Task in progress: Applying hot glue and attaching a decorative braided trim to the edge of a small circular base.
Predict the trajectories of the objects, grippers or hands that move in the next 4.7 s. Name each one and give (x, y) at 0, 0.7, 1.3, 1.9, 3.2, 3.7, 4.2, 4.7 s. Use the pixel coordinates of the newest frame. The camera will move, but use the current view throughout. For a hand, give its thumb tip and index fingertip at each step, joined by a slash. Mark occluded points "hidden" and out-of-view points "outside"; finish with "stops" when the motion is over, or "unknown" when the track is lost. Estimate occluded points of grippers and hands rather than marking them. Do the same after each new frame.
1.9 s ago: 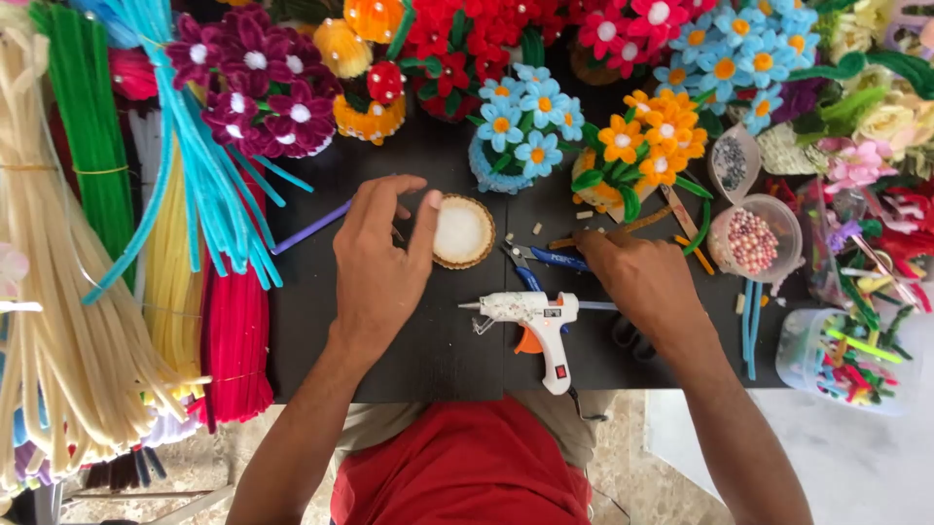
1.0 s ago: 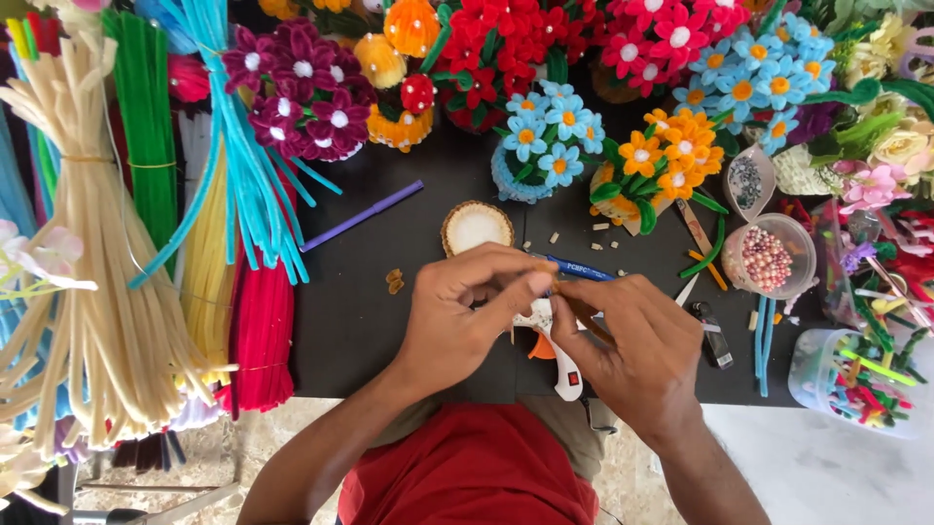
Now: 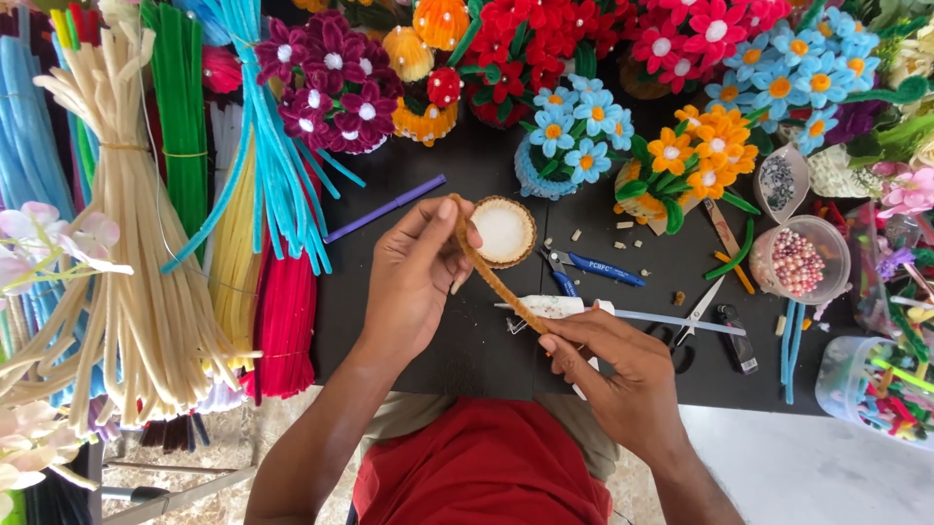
brown braided pipe-cleaner trim: (493, 281) (490, 287) (478, 299) (482, 308) (506, 276) (503, 266) stops
left hand: (450, 210)/(473, 214) (445, 195)/(460, 206) (428, 192)/(443, 200) (420, 196)/(433, 203) (465, 227)/(473, 215) (467, 218)/(476, 202) (468, 213)/(481, 200) (469, 210)/(481, 197)
right hand: (547, 349)/(539, 322) (534, 353)/(538, 347) (528, 378)/(534, 378) (539, 393)/(545, 392) (550, 219)/(539, 210) (534, 210)/(517, 192) (528, 207)/(514, 192) (524, 209)/(505, 193)

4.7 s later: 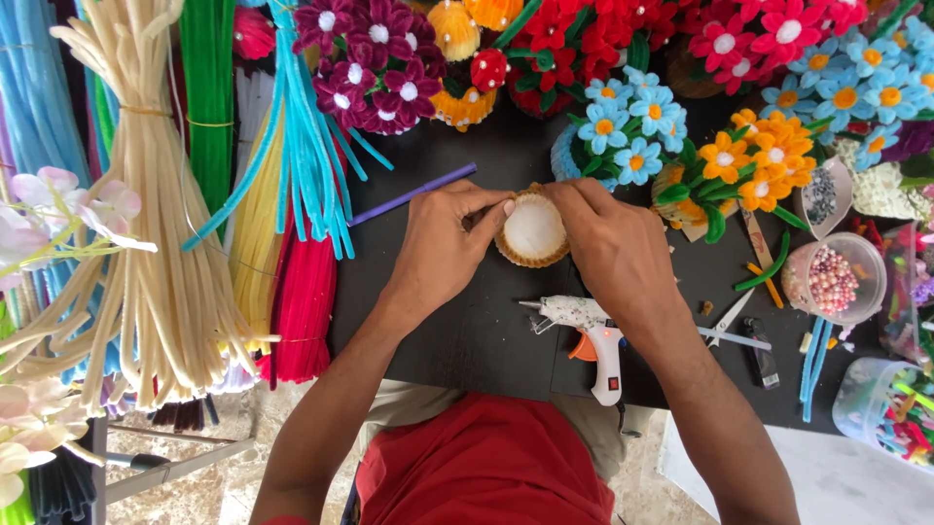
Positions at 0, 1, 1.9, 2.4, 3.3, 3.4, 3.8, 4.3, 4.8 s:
small round cream basket base with brown rim: (533, 229) (533, 229) (519, 232) (512, 247) (569, 237) (570, 239) (570, 242) (551, 235) (545, 229)
brown braided pipe-cleaner trim: (533, 262) (627, 290) (681, 256) stops
white hot glue gun with orange trigger: (587, 319) (587, 319) (587, 319) (698, 371) (654, 352) (651, 347) (661, 348) (676, 342) (669, 337)
left hand: (505, 204)/(518, 191) (515, 215)/(506, 195) (536, 279)/(516, 195) (522, 303)/(520, 210) (558, 186)/(594, 199) (562, 194)/(594, 201) (566, 206)/(593, 209) (565, 229)/(567, 196) (555, 217)/(562, 196)
right hand: (561, 207)/(543, 189) (676, 244)/(685, 220) (580, 379)/(611, 376) (658, 406)/(636, 393) (629, 364)/(621, 340) (627, 361)/(619, 335) (639, 362)/(636, 327) (655, 357)/(658, 312) (647, 354)/(652, 308)

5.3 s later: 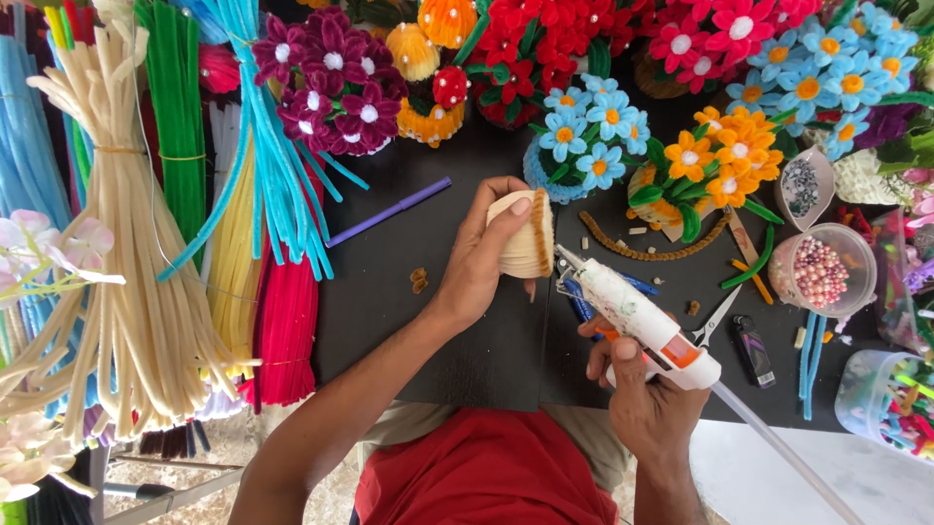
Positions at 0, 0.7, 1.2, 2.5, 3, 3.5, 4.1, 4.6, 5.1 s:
small round cream basket base with brown rim: (522, 233) (534, 255) stops
white hot glue gun with orange trigger: (642, 324) (627, 325) (627, 329) (627, 327) (624, 329) (620, 332) (617, 334) (614, 336) (612, 340)
left hand: (524, 207)/(531, 202) (531, 208)/(559, 226) (529, 200)/(569, 228) (531, 202)/(566, 229) stops
right hand: (624, 340)/(617, 295) (607, 340)/(595, 317) (602, 344)/(593, 329) (600, 343)/(597, 339) (596, 343)/(599, 316) (592, 346)/(591, 337) (590, 349)/(586, 359) (589, 353)/(588, 347) (586, 355)/(589, 334)

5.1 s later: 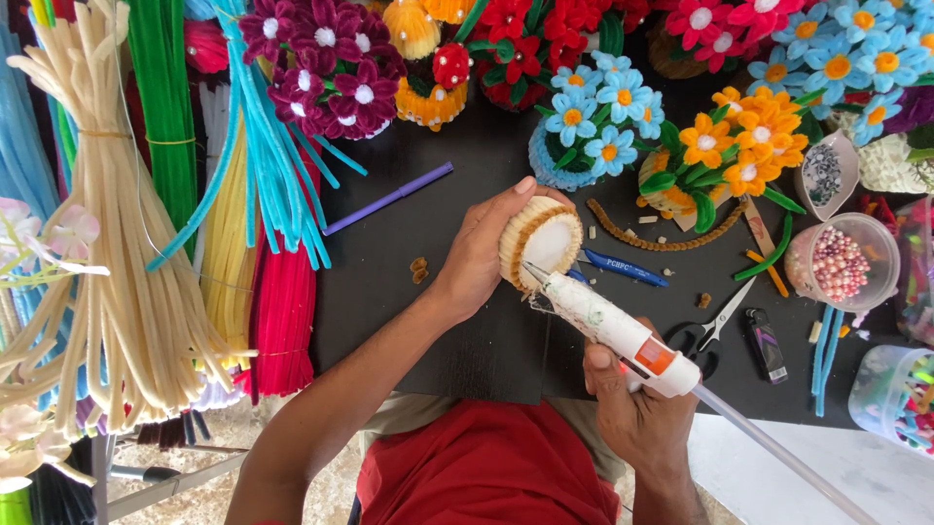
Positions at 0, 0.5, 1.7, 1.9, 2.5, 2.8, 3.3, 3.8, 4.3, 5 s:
left hand: (527, 184)/(568, 213) (526, 181)/(567, 212) (519, 179)/(563, 208) (517, 177)/(563, 206) (514, 176)/(561, 204) stops
right hand: (592, 350)/(595, 328) (590, 357)/(602, 322) (585, 358)/(594, 327) (586, 356)/(595, 326) (586, 358)/(591, 338) (587, 360)/(597, 328) (586, 360)/(600, 330) (586, 361)/(601, 330) (587, 358)/(591, 351) (589, 361)/(596, 336)

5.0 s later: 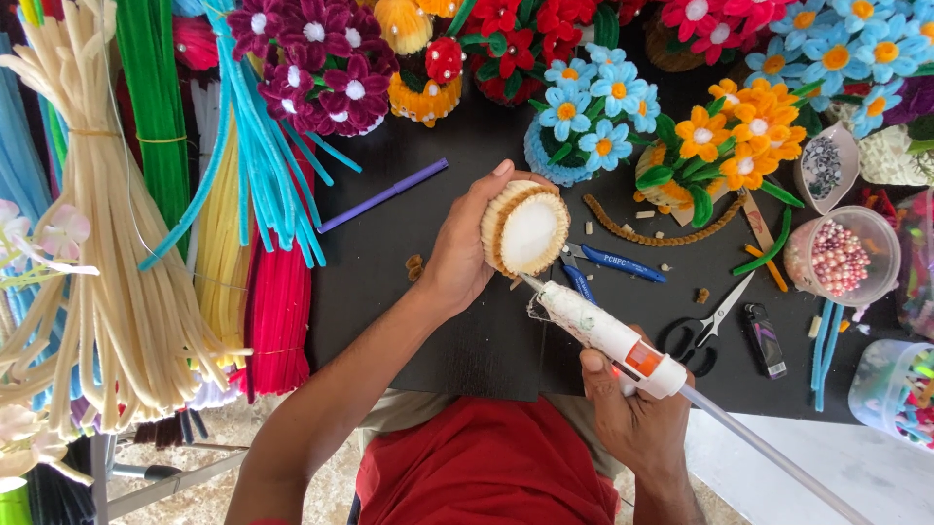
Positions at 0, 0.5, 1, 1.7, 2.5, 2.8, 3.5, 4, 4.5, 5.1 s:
small round cream basket base with brown rim: (525, 229) (526, 229) (525, 230) (524, 229) (524, 229) (523, 230) (525, 231) (524, 231) (471, 205) (430, 200)
white hot glue gun with orange trigger: (610, 338) (613, 339) (616, 338) (620, 337) (620, 338) (621, 336) (629, 332) (634, 331) (647, 313) (551, 322)
left hand: (502, 169)/(553, 195) (504, 167)/(552, 196) (501, 168)/(552, 196) (501, 167)/(552, 194) (500, 168)/(551, 195) (499, 170)/(551, 194) (500, 169)/(552, 196) (502, 169)/(553, 195) (431, 142)/(505, 166) (375, 131)/(458, 152)
right hand: (585, 358)/(593, 333) (587, 358)/(597, 329) (589, 357)/(596, 344) (594, 353)/(597, 342) (594, 357)/(599, 344) (597, 352)/(598, 358) (602, 350)/(608, 337) (605, 347)/(603, 360) (623, 323)/(607, 352) (543, 338)/(560, 385)

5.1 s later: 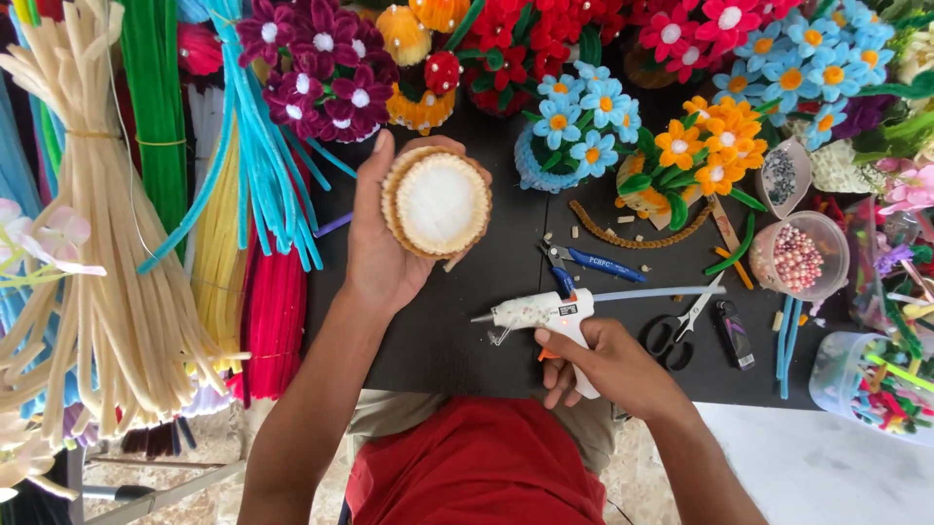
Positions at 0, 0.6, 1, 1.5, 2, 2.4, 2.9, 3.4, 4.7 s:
small round cream basket base with brown rim: (436, 203) (461, 204) (482, 209) (495, 216) (514, 234) (532, 223) stops
brown braided pipe-cleaner trim: (641, 244) (641, 244) (641, 244) (624, 239) (691, 287) (714, 326) (664, 338) (643, 334) (578, 321)
left hand: (385, 137)/(462, 158) (408, 150)/(477, 161) (419, 159)/(498, 163) (452, 176)/(505, 161) (474, 196)/(531, 183) (490, 194)/(534, 165) (473, 186)/(532, 165) (483, 177)/(542, 174) (458, 179)/(521, 165)
right hand: (535, 336)/(552, 380) (551, 339)/(604, 366) (597, 305)/(623, 309) (595, 236)/(604, 232) (641, 273)/(653, 275) (657, 303)/(686, 298) (607, 320)/(633, 315) (580, 327)/(604, 318) (538, 302)/(552, 294)

